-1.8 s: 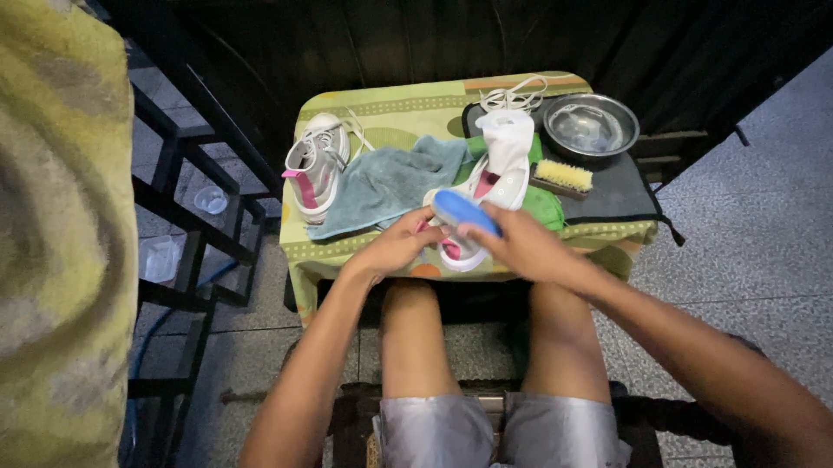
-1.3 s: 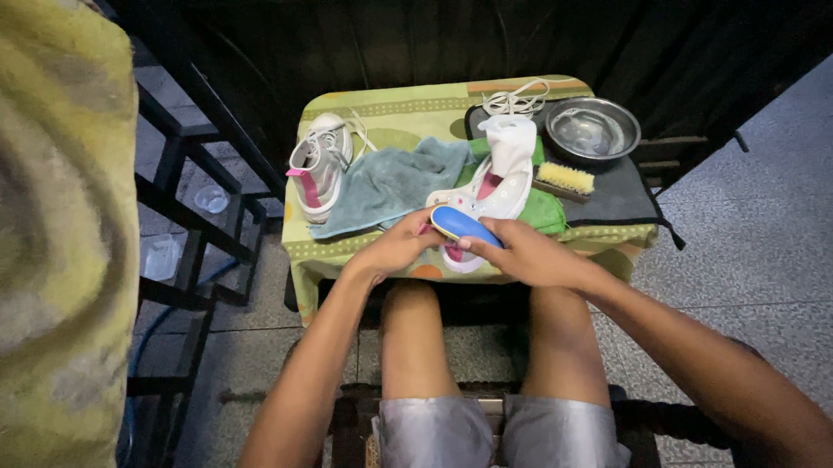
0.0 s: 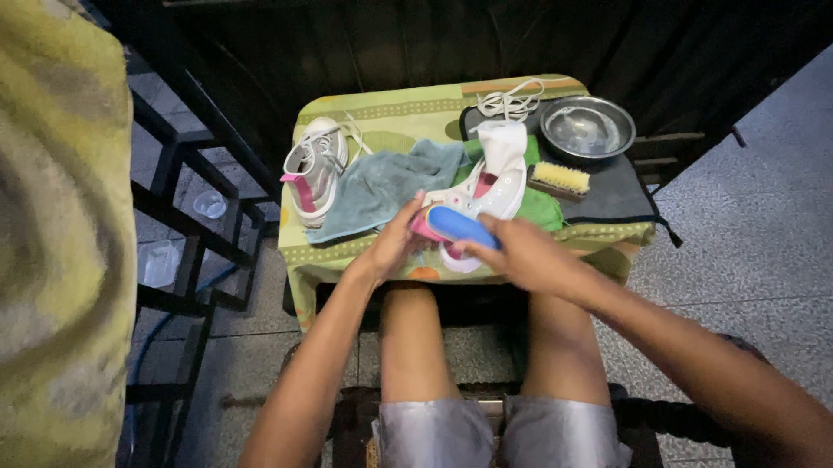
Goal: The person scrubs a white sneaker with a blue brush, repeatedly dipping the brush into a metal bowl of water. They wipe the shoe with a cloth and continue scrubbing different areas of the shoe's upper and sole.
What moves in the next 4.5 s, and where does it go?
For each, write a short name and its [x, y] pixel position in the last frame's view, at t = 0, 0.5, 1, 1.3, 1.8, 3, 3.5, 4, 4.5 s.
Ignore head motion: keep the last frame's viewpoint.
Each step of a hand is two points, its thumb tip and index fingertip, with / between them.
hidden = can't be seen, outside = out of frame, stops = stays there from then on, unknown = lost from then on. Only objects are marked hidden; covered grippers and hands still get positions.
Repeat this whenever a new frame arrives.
blue scrub brush: [462, 227] [494, 218] [488, 206] [494, 206] [495, 219] [492, 222] [501, 210] [490, 233] [481, 245]
left hand: [426, 190]/[459, 207] [419, 186]/[462, 199] [428, 187]/[461, 197] [433, 185]/[462, 196] [450, 219]/[447, 223] [460, 221]/[455, 190] [456, 218]/[444, 186] [449, 215]/[436, 186] [455, 218]/[434, 182]
right hand: [459, 247]/[479, 240] [497, 229]/[513, 224] [485, 216]/[499, 230] [493, 214]/[506, 230] [499, 233]/[512, 233] [494, 238]/[502, 232] [500, 227]/[518, 221] [497, 249]/[510, 234] [486, 264]/[495, 241]

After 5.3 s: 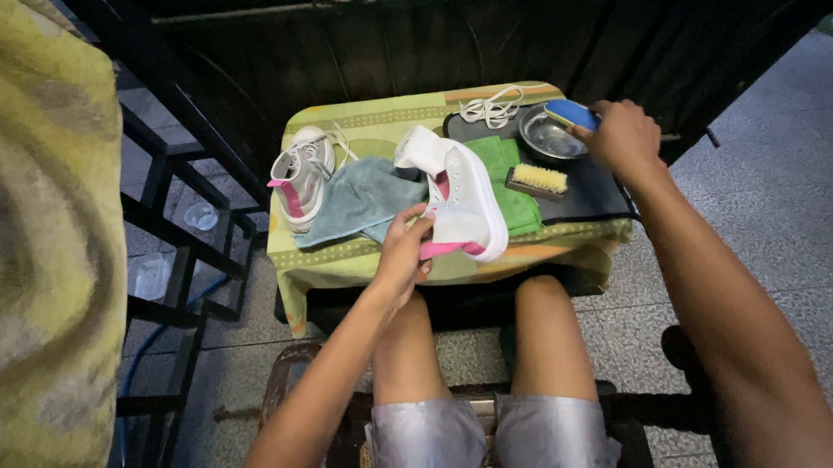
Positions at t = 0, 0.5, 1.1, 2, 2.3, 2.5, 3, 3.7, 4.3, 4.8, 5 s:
blue scrub brush: [574, 116] [585, 104] [476, 231] [481, 210] [487, 214] [495, 217] [506, 221] [494, 253] [493, 222] [475, 195] [464, 217]
left hand: [432, 217]/[427, 206] [445, 220]/[455, 210] [438, 224]/[445, 228] [444, 223]/[451, 224] [435, 222]/[443, 222] [434, 218]/[442, 213] [428, 215]/[438, 210] [432, 212]/[446, 206] [442, 198]/[456, 201] [438, 204]/[454, 195] [441, 211]/[461, 201]
right hand: [577, 125]/[595, 109] [587, 128]/[609, 108] [477, 233]/[496, 231] [480, 217]/[506, 211] [479, 228]/[504, 224] [489, 226]/[513, 222] [499, 236]/[523, 222] [488, 275]/[510, 243] [481, 239]/[513, 221] [473, 205]/[488, 207] [461, 225]/[482, 222]

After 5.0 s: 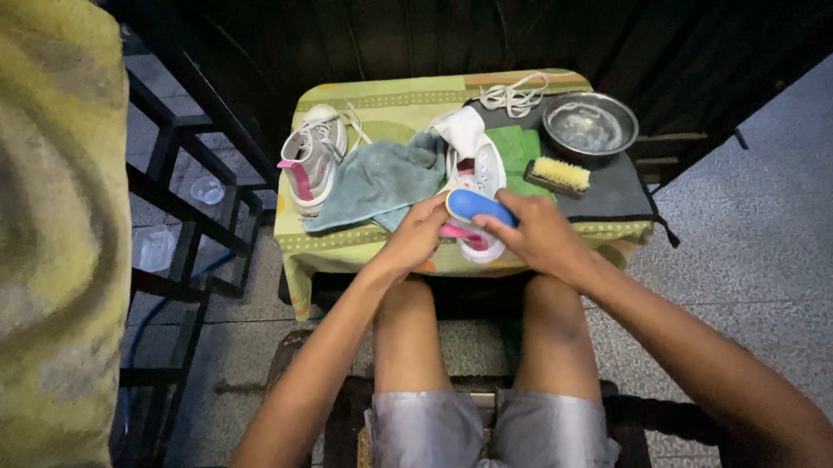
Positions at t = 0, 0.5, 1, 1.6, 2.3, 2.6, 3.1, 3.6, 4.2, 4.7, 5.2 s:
blue scrub brush: [480, 209] [483, 209] [483, 205] [499, 187] [496, 193] [503, 191] [481, 219] [478, 226] [475, 222] [471, 229] [491, 217]
left hand: [457, 202]/[479, 192] [448, 214]/[469, 207] [431, 194]/[470, 191] [449, 201]/[465, 190] [450, 204]/[451, 216] [439, 209]/[438, 223] [436, 209]/[437, 223] [438, 199]/[436, 204] [437, 202]/[444, 195] [436, 195]/[442, 195] [435, 190]/[446, 195]
right hand: [478, 218]/[499, 216] [477, 217]/[501, 215] [478, 215]/[500, 216] [496, 195]/[512, 206] [498, 195]/[512, 217] [501, 189]/[524, 210] [477, 220]/[495, 230] [474, 235]/[493, 239] [471, 219]/[483, 233] [465, 237]/[487, 247] [486, 225]/[507, 222]

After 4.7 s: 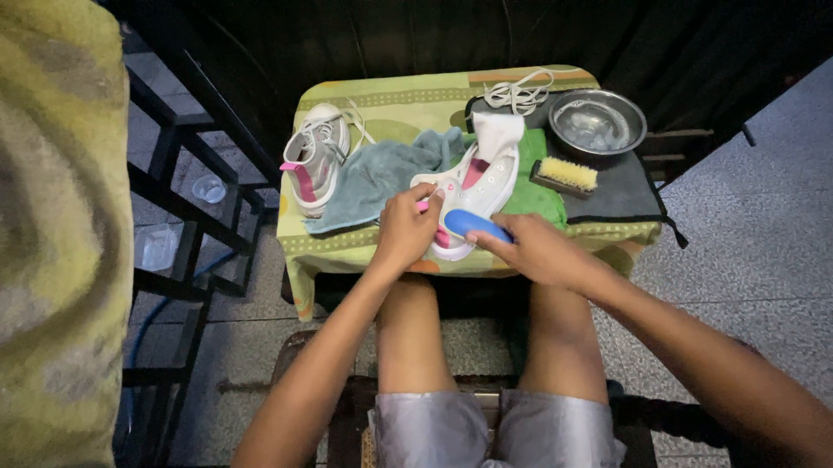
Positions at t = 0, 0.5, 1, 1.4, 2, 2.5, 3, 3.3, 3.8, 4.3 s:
blue scrub brush: [476, 227] [496, 215] [484, 230] [507, 185] [529, 162] [538, 158] [521, 159] [523, 155] [530, 164] [486, 220]
right hand: [471, 236]/[492, 245] [492, 224]/[512, 220] [481, 240]/[496, 233] [505, 189]/[527, 204] [524, 171]/[553, 180] [530, 162]/[555, 177] [511, 166]/[539, 178] [511, 162]/[547, 176] [527, 169]/[544, 183] [481, 225]/[500, 238]

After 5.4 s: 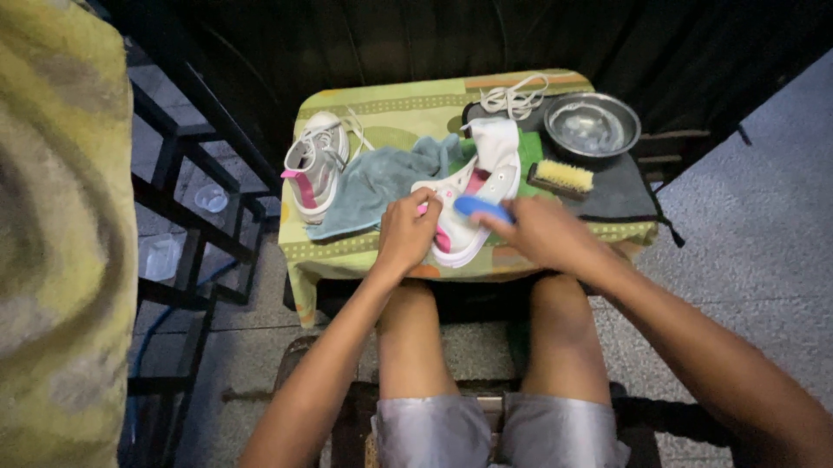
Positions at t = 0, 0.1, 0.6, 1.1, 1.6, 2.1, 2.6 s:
white unlaced sneaker with pink heel tab: [476, 194] [478, 192] [477, 195] [472, 192] [387, 127] [377, 125] [417, 182]
blue scrub brush: [483, 211] [482, 216] [483, 224] [541, 150] [495, 156] hidden hidden
blue-gray cloth: [377, 183] [377, 183] [377, 183] [377, 183] [377, 183] [457, 150] [457, 189]
left hand: [436, 202]/[443, 208] [440, 202]/[446, 210] [439, 202]/[443, 210] [430, 200]/[439, 205] [344, 165]/[359, 166] [334, 172]/[352, 175] [407, 195]/[408, 196]
right hand: [477, 213]/[503, 229] [479, 221]/[499, 232] [480, 228]/[497, 234] [537, 168]/[563, 162] [472, 199]/[478, 176] [500, 138]/[486, 122] [433, 163]/[435, 141]

